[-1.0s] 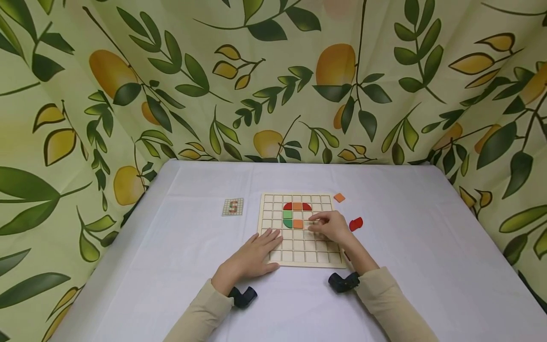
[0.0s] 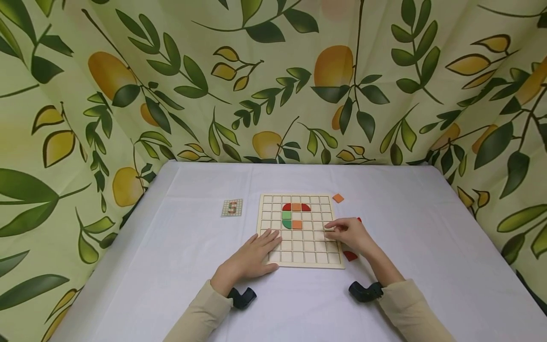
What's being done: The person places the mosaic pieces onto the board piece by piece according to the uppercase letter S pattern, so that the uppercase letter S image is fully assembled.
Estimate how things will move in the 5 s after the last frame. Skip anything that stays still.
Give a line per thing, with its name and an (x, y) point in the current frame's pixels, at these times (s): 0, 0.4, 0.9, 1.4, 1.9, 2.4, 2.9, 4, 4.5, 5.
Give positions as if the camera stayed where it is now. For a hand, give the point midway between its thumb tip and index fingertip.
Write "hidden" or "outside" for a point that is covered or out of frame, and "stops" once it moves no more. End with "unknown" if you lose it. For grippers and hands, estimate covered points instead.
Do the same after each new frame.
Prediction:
red quarter-circle tile: (350, 256) (350, 256) (350, 256) (350, 256) (349, 255) (350, 256) (349, 254) (339, 243) (332, 237) (325, 234)
right hand: (329, 234) (335, 240) (340, 246) (346, 254) (350, 259) (352, 260) (351, 258) (342, 245) (334, 241) (327, 236)

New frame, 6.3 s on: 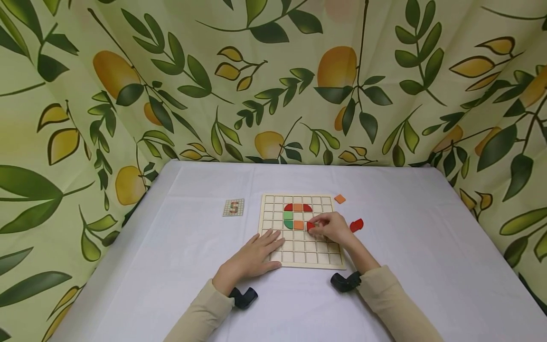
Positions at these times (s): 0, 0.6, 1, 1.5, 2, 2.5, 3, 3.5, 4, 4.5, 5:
right hand: (313, 228) (310, 227) (310, 226) (310, 227) (310, 227) (310, 227) (315, 225) (322, 225) (326, 227) (331, 230) (338, 234)

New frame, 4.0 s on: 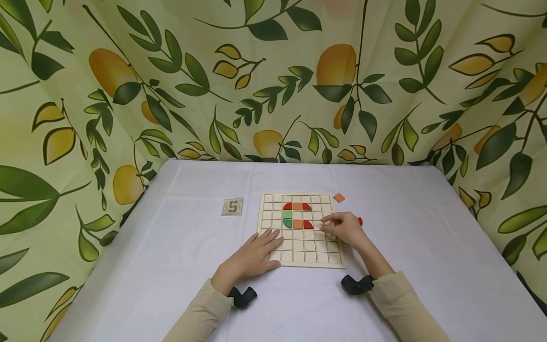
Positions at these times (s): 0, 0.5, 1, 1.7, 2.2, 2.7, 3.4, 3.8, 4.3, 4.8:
light green square tile: hidden hidden hidden (346, 237) (346, 238) (346, 238) (346, 236) (343, 236) (336, 234) (329, 235)
right hand: (325, 227) (330, 229) (337, 233) (349, 240) (352, 242) (352, 242) (352, 240) (350, 239) (343, 239) (335, 238)

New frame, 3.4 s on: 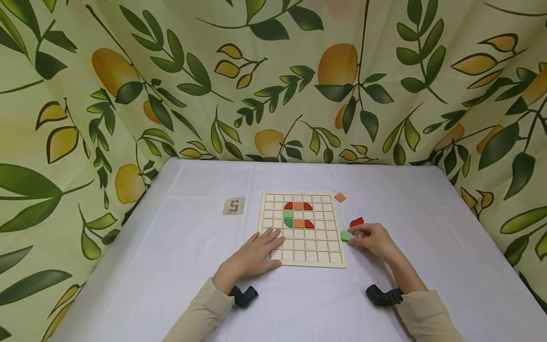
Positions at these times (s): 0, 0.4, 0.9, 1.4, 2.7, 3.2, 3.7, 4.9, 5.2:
light green square tile: (347, 236) (344, 235) (337, 234) (330, 234) (315, 234) (311, 233) stops
right hand: (353, 240) (351, 239) (344, 239) (336, 237) (319, 237) (316, 236) (315, 237) (316, 237) (320, 236)

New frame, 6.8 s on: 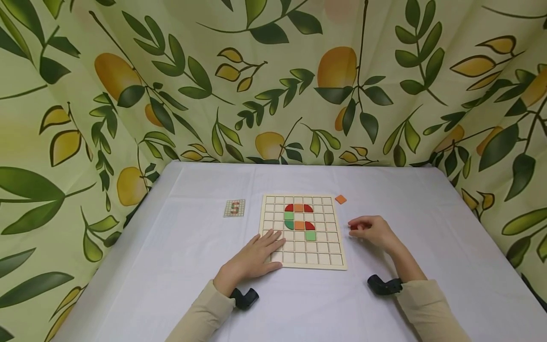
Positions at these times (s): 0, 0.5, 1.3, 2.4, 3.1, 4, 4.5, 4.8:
red quarter-circle tile: hidden (361, 224) (360, 224) (362, 228) (355, 233) (346, 235) (342, 238) (339, 239)
right hand: (353, 231) (361, 231) (365, 228) (365, 233) (358, 237) (348, 240) (344, 242) (342, 243)

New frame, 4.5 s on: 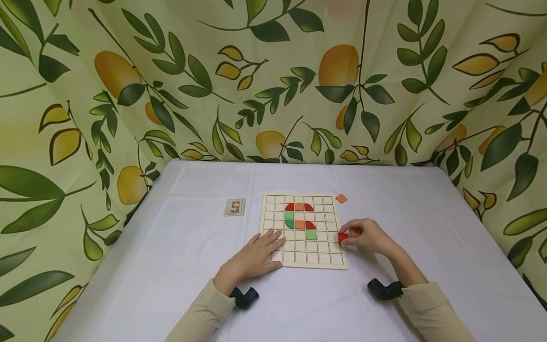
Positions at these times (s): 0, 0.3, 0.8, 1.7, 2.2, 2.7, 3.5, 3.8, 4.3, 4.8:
red quarter-circle tile: (343, 237) (339, 239) (334, 241) (324, 244) (321, 244) (316, 245) (312, 245) stops
right hand: (345, 241) (342, 242) (336, 245) (325, 248) (322, 249) (317, 249) stops

